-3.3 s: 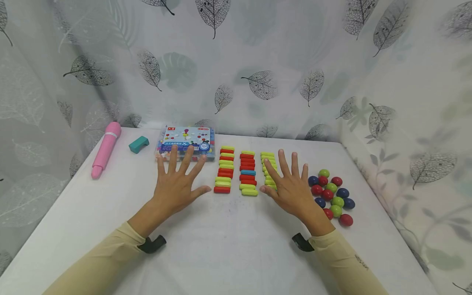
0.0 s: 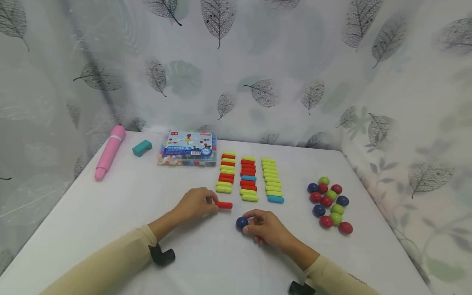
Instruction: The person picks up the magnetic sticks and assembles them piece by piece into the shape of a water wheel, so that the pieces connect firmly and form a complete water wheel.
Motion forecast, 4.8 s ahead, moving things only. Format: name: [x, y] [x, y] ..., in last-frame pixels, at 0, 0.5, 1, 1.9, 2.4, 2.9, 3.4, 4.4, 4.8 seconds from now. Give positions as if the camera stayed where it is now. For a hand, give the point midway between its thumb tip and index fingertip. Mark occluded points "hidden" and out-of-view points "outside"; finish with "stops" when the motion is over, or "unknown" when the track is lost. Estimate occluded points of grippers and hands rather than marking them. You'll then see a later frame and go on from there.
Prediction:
red magnetic stick: [224, 205] [227, 221] [227, 222] [219, 220] [219, 220] [219, 221] [218, 221] [222, 217] [223, 216]
light blue magnetic stick: [275, 199] [275, 199] [275, 199] [275, 200] [249, 223] [248, 223] [248, 223] [248, 233] [249, 233]
yellow magnetic stick: [274, 193] [274, 193] [274, 193] [274, 193] [274, 193] [274, 193] [274, 195] [248, 220] [249, 221]
left hand: [220, 208] [223, 223] [224, 223] [216, 221] [216, 222] [216, 222] [215, 223] [220, 216] [221, 214]
right hand: [244, 223] [244, 224] [255, 214] [280, 204] [256, 226] [262, 214] [280, 198] [253, 215] [255, 202]

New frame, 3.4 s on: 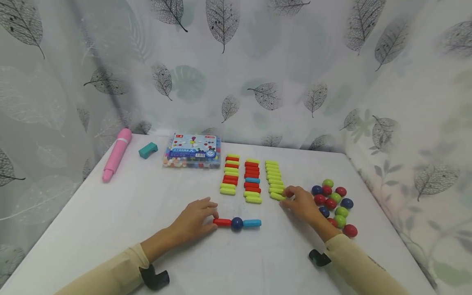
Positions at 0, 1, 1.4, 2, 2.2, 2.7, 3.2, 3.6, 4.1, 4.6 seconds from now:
red magnetic stick: [222, 222] [226, 218] [227, 217] [227, 216] [225, 220] [226, 238] [229, 242] [232, 244] stops
light blue magnetic stick: [252, 223] [252, 234] [253, 234] [251, 237] [253, 234] [249, 217] [247, 216] stops
yellow magnetic stick: [277, 197] [252, 221] [252, 222] [252, 226] [251, 222] [240, 214] [237, 215] stops
yellow magnetic stick: [253, 200] [253, 200] [253, 200] [244, 214] [241, 213] [228, 219] [227, 224] stops
yellow magnetic stick: [277, 191] [277, 191] [277, 191] [277, 191] [276, 191] [276, 191] [278, 192] [277, 193] [264, 223] [255, 226]
left hand: [219, 224] [224, 217] [225, 215] [226, 215] [222, 220] [223, 244] [225, 223] [226, 226] stops
right hand: [284, 200] [257, 216] [259, 203] [249, 210] [261, 199] [285, 193] [283, 195] [283, 196] [270, 225] [266, 214]

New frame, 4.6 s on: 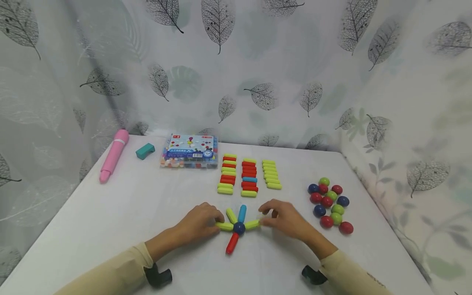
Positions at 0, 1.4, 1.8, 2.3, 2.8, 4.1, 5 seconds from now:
red magnetic stick: [232, 243] [241, 244] [241, 244] [237, 244] [237, 244] [237, 244] [242, 245]
yellow magnetic stick: [274, 186] [254, 231] stops
red magnetic ball: [346, 228] [346, 228] [346, 228] [345, 227] [337, 218] [263, 214] [259, 210]
red magnetic ball: [326, 222] [326, 222] [326, 222] [326, 222] [326, 222] [326, 221] [271, 234]
left hand: [223, 227] [226, 238] [225, 238] [223, 234] [223, 234] [224, 233] [225, 239]
right hand: [263, 213] [260, 234] [261, 232] [344, 213] [332, 215] [329, 223] [273, 235]

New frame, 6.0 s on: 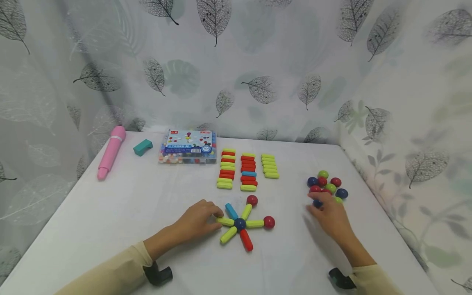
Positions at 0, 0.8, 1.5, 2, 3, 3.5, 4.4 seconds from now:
red magnetic stick: [246, 239] [246, 239] [246, 239] [254, 238] [256, 237] [257, 232] [257, 229]
light blue magnetic stick: [232, 211] [232, 211] [231, 212] [227, 220] [230, 223] [229, 227] [226, 231]
yellow magnetic stick: [225, 221] [225, 222] [225, 222] [227, 233] [228, 234] [231, 240] [233, 242]
yellow magnetic stick: [228, 235] [228, 235] [229, 235] [237, 243] [239, 244] [245, 244] [248, 243]
yellow magnetic stick: [246, 211] [246, 211] [246, 212] [239, 212] [239, 212] [234, 214] [232, 215]
yellow magnetic stick: [254, 224] [254, 224] [254, 223] [252, 218] [253, 219] [249, 215] [246, 213]
red magnetic ball: [252, 201] [252, 201] [251, 201] [238, 200] [238, 200] [228, 202] [224, 205]
red magnetic ball: [269, 222] [269, 222] [268, 221] [263, 211] [262, 210] [254, 204] [249, 201]
green magnetic ball: hidden hidden hidden [273, 247] [270, 245] [273, 235] [272, 230]
left hand: [224, 223] [221, 222] [221, 223] [222, 236] [228, 232] [226, 239] [231, 216]
right hand: [308, 203] [328, 202] unknown

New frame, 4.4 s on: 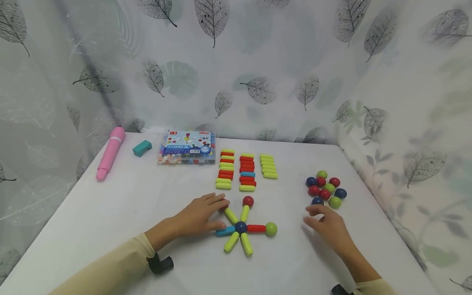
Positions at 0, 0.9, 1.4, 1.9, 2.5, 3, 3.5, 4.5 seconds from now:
dark blue magnetic ball: [240, 227] [241, 227] [241, 227] [245, 219] stops
red magnetic stick: [256, 229] [254, 222] [253, 222] [246, 206] stops
light blue magnetic stick: [225, 231] [226, 232] [226, 232] [242, 235] [247, 236] stops
yellow magnetic stick: [232, 242] [233, 243] [234, 243] [253, 232] [257, 233] stops
yellow magnetic stick: [246, 243] [247, 244] [249, 242] [259, 218] [260, 216] stops
yellow magnetic stick: [231, 216] [230, 217] [230, 217] [232, 223] [233, 226] stops
yellow magnetic stick: [245, 213] [244, 213] [243, 213] [233, 210] stops
red magnetic ball: [223, 206] [222, 206] [221, 206] [215, 229] [219, 234] stops
red magnetic ball: [248, 202] [247, 201] [245, 200] [222, 201] [221, 205] stops
green magnetic ball: [271, 229] [267, 216] [266, 216] [248, 193] stops
green magnetic ball: [335, 202] [335, 202] [335, 202] [335, 202] [335, 202] [335, 202] [328, 199] [270, 206]
right hand: [304, 216] [272, 219] [252, 253] [265, 220] [285, 203] [341, 199] [328, 199] [273, 206]

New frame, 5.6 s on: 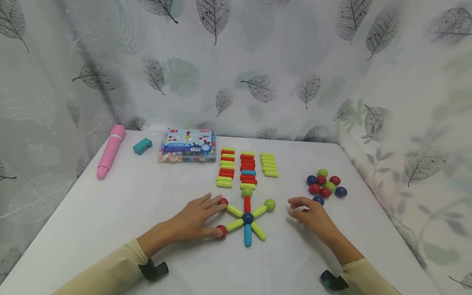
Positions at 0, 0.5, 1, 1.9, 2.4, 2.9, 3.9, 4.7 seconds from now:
light blue magnetic stick: [248, 234] [248, 234] [248, 234] [250, 235] [258, 233] [262, 229] stops
yellow magnetic stick: [259, 231] [259, 231] [261, 228] [262, 226] [264, 219] [265, 214] stops
yellow magnetic stick: [259, 211] [259, 211] [259, 211] [258, 209] [254, 206] [251, 204] stops
yellow magnetic stick: [235, 225] [235, 225] [235, 225] [236, 227] [243, 232] [249, 233] stops
yellow magnetic stick: [235, 211] [235, 211] [235, 211] [234, 213] [235, 219] [237, 223] stops
red magnetic ball: [221, 232] [221, 232] [221, 232] [223, 236] [235, 247] [247, 250] stops
red magnetic ball: [222, 203] [222, 203] [222, 203] [220, 207] [219, 221] [222, 229] stops
green magnetic ball: [247, 192] [247, 192] [247, 192] [244, 192] [234, 196] [228, 199] stops
green magnetic ball: [269, 205] [269, 205] [269, 205] [267, 202] [258, 195] [251, 192] stops
dark blue magnetic ball: [319, 200] [319, 200] [319, 200] [319, 200] [319, 200] [304, 203] [277, 210] [272, 204]
right hand: [289, 208] [263, 238] [269, 236] [267, 233] [270, 221] [301, 197] [279, 211] [270, 229]

